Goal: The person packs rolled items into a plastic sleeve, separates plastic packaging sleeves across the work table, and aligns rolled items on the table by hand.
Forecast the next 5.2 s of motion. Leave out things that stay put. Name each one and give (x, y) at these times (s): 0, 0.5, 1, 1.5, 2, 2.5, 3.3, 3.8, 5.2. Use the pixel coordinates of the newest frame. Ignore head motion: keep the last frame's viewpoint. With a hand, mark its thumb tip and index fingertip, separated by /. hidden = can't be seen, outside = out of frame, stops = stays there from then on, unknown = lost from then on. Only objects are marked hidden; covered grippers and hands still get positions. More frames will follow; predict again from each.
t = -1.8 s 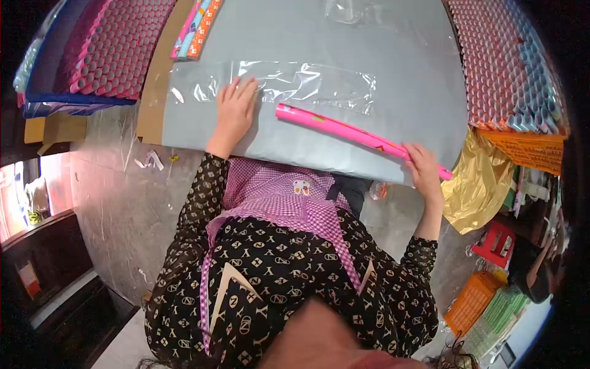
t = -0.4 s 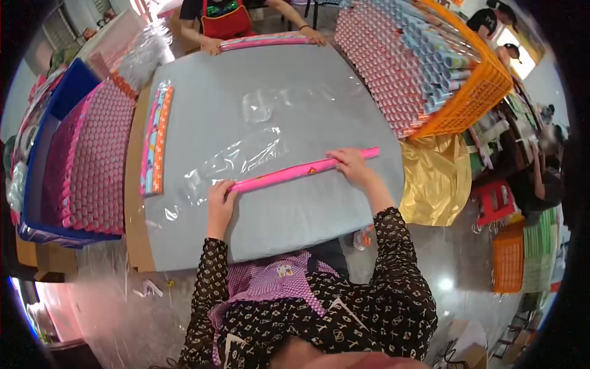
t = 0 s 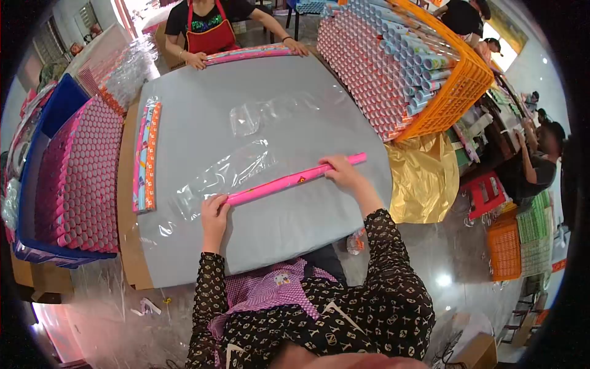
right hand: (327, 174)/(322, 163) (326, 175)/(322, 166) (326, 172)/(319, 160) (352, 86)/(349, 77) (382, 13)/(385, 12) (377, 14)/(380, 11) (363, 11)/(366, 12) (347, 13)/(350, 18) (460, 80)/(443, 51)

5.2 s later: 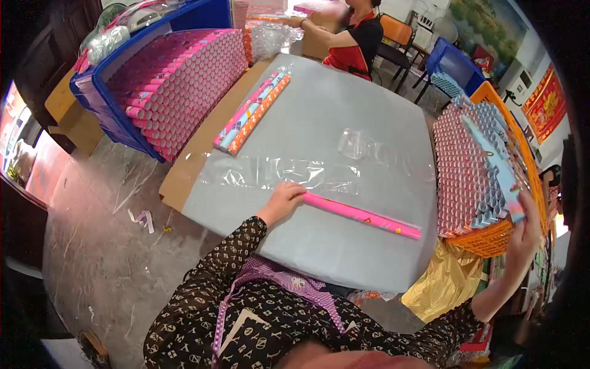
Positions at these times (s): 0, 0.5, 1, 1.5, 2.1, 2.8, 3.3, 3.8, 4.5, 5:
light blue patterned paper roll: (500, 166) (394, 194) (366, 239) (359, 230) (358, 226) (360, 225) (357, 227) (359, 226) (353, 223) (354, 223)
left hand: (303, 198)/(304, 191) (303, 196)/(303, 190) (299, 194)/(303, 188) (298, 194)/(306, 187) (292, 196)/(305, 187) (300, 210)/(306, 198) stops
right hand: (523, 219)/(525, 192) (473, 244)/(471, 235) (440, 261)/(437, 256) (427, 248)/(422, 244) (421, 244)/(417, 239) (418, 248)/(417, 245) (426, 242)/(419, 244) (416, 245)/(416, 239) (395, 233)/(404, 223) (361, 231)/(366, 220)

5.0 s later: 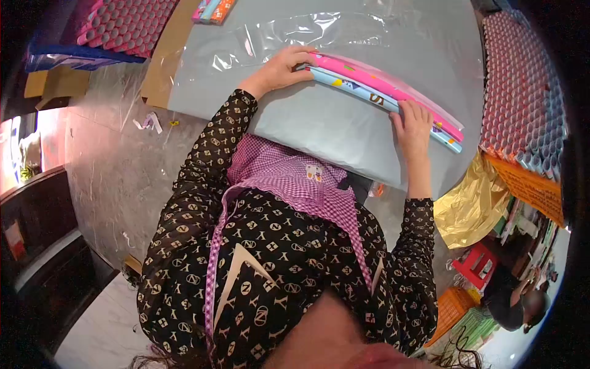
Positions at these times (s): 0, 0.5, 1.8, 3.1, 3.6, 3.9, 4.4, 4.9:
pink wrapping paper roll: (387, 89) (388, 87) (387, 83) (388, 86) (388, 86) (396, 91) (402, 92) (410, 96)
light blue patterned paper roll: (385, 102) (386, 101) (385, 99) (385, 98) (385, 99) (392, 102) (402, 104) (408, 108)
left hand: (310, 75)/(316, 63) (311, 78)/(318, 63) (311, 77)/(318, 63) (310, 76)/(318, 62) (299, 54)/(302, 39) (319, 73)/(324, 47) (325, 78)/(331, 55) (323, 77)/(328, 55)
right hand: (394, 114)/(402, 101) (395, 113)/(400, 99) (385, 85)/(385, 68) (354, 99)/(358, 62) (355, 94)/(358, 65) (357, 93)/(358, 67) (352, 95)/(358, 71) (364, 93)/(376, 63)

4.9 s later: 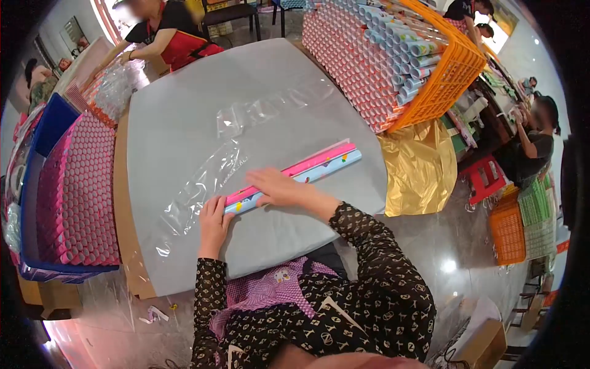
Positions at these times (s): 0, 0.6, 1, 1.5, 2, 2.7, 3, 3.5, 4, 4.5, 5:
light blue patterned paper roll: (295, 181) (293, 184) (291, 185) (293, 183) (294, 181) (294, 181) (294, 181) (285, 183) (287, 184) stops
right hand: (261, 202)/(250, 177) (427, 34)/(428, 31) (398, 9)/(400, 9) outside outside outside outside outside outside outside outside

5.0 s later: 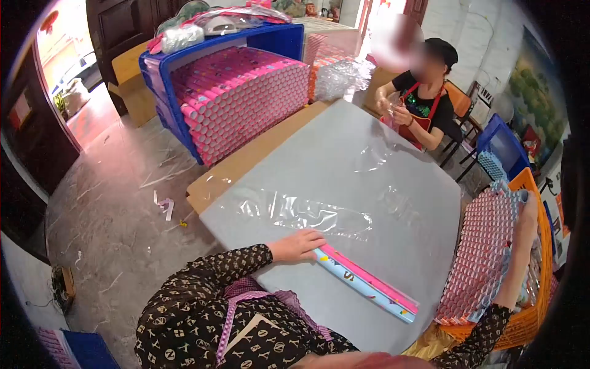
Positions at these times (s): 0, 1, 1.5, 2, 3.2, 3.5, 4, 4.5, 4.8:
light blue patterned paper roll: hidden (435, 277) (368, 309) (365, 304) (519, 300) (527, 282) (520, 264) hidden hidden
right hand: (525, 206)/(526, 196) (483, 358)/(488, 340) (426, 357)/(429, 344) (418, 341)/(418, 331) unknown

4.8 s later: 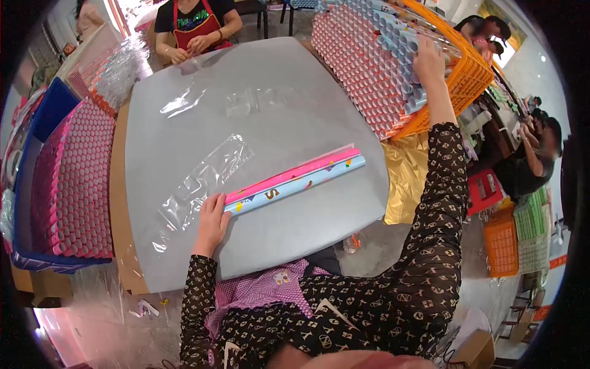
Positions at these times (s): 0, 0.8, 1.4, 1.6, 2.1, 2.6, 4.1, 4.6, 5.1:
pink wrapping paper roll: (290, 174) (286, 177) (288, 175) (289, 174) (282, 176) (278, 175) (291, 175) (286, 174) (285, 173)
right hand: (417, 51)/(419, 36) (406, 51)/(405, 35) (376, 52)/(372, 46) (365, 50)/(365, 50) (364, 29)/(365, 31) (367, 27)/(370, 26) (355, 25)/(354, 23) (368, 31)/(364, 19) (362, 29)/(365, 23)

